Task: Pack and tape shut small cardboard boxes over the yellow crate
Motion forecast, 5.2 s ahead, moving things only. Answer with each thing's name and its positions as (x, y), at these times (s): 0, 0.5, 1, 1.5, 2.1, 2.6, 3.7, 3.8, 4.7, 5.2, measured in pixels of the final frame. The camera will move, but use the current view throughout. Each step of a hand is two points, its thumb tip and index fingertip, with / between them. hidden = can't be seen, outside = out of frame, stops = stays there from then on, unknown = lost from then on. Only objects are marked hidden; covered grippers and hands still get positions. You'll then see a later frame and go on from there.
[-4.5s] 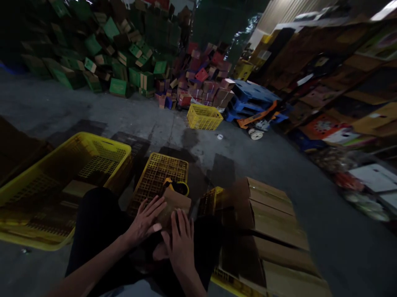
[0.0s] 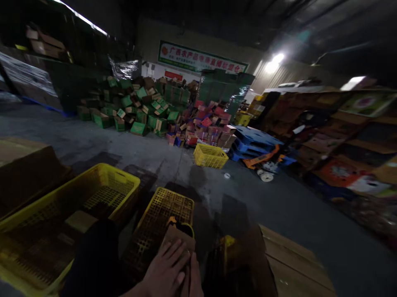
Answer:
small brown cardboard box: (176, 254) (174, 259) (154, 261) (156, 272) (162, 270) (158, 260) (154, 258) (154, 258) (152, 262) (152, 263)
left hand: (182, 272)/(191, 254) (162, 262)/(160, 238) (163, 292)/(164, 250) outside/(178, 277) (146, 275)/(147, 251) (140, 262)/(139, 243) (130, 246)/(134, 238) (128, 245)/(133, 238) (148, 272)/(150, 249) (153, 281)/(160, 258)

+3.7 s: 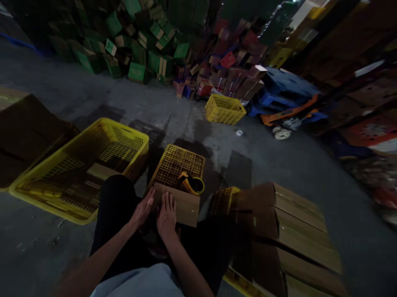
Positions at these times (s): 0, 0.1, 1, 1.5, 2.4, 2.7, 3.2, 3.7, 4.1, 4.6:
left hand: (152, 198)/(155, 190) (151, 197)/(154, 190) (171, 215)/(170, 200) (176, 221)/(180, 206) (154, 208)/(155, 196) (156, 209)/(155, 196) (170, 217)/(167, 199) (183, 219)/(189, 207) (161, 205)/(160, 191) (163, 205)/(158, 190)
right hand: (159, 206)/(163, 194) (156, 206)/(159, 193) (187, 219)/(194, 208) (189, 220)/(194, 208) (159, 217)/(165, 204) (158, 213)/(158, 199) (185, 222)/(194, 210) (189, 222)/(194, 209) (191, 215)/(199, 207) (190, 221)/(199, 213)

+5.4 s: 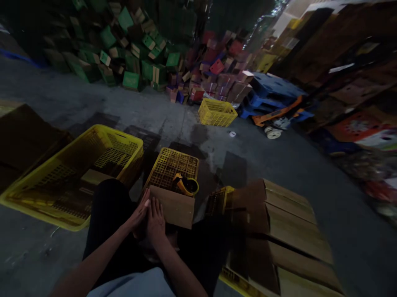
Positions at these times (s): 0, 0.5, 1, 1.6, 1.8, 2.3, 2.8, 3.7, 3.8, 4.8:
left hand: (148, 202)/(149, 190) (151, 204)/(151, 192) (173, 219)/(170, 200) (163, 216)/(162, 199) (165, 213)/(164, 197) (161, 211)/(158, 197) (158, 214)/(161, 203) (155, 206)/(157, 198) (156, 205)/(157, 196) (150, 203)/(154, 193)
right hand: (147, 215)/(149, 201) (158, 209)/(160, 197) (181, 219)/(187, 207) (179, 217)/(186, 206) (179, 218)/(186, 206) (176, 217)/(183, 206) (175, 219)/(177, 207) (159, 215)/(158, 202) (160, 218)/(161, 205) (148, 212)/(147, 200)

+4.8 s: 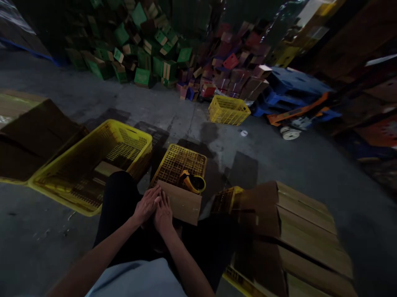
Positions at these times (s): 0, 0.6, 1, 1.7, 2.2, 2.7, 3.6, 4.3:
small brown cardboard box: (177, 204) (175, 203) (176, 204) (172, 206) (173, 208) (168, 211) (176, 206) (178, 204)
left hand: (157, 198)/(161, 188) (162, 212)/(163, 198) (156, 211)/(163, 199) (173, 212)/(174, 199) (183, 220)/(185, 205) (177, 222)/(184, 212) (167, 212)/(172, 202) (164, 205)/(165, 193)
right hand: (155, 206)/(155, 194) (170, 208)/(173, 197) (161, 200)/(162, 190) (188, 216)/(194, 206) (190, 221)/(196, 211) (188, 226)/(195, 216) (173, 218)/(181, 208) (187, 220)/(192, 209)

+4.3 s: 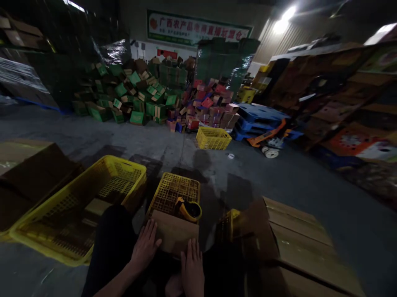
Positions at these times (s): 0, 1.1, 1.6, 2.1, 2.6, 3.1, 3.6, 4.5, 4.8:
left hand: (157, 238)/(158, 224) (163, 239)/(171, 227) (156, 234)/(160, 222) (159, 232)/(159, 222) (157, 233)/(160, 222) (157, 233)/(159, 222) (157, 233)/(159, 222) (163, 234)/(164, 222) (169, 240)/(175, 228)
right hand: (183, 253)/(187, 240) (172, 241)/(174, 228) (182, 248)/(184, 235) (169, 236)/(171, 225) (173, 243)/(173, 230) (171, 240)/(174, 228) (173, 243)/(175, 228) (185, 245)/(188, 233) (182, 242)/(186, 230)

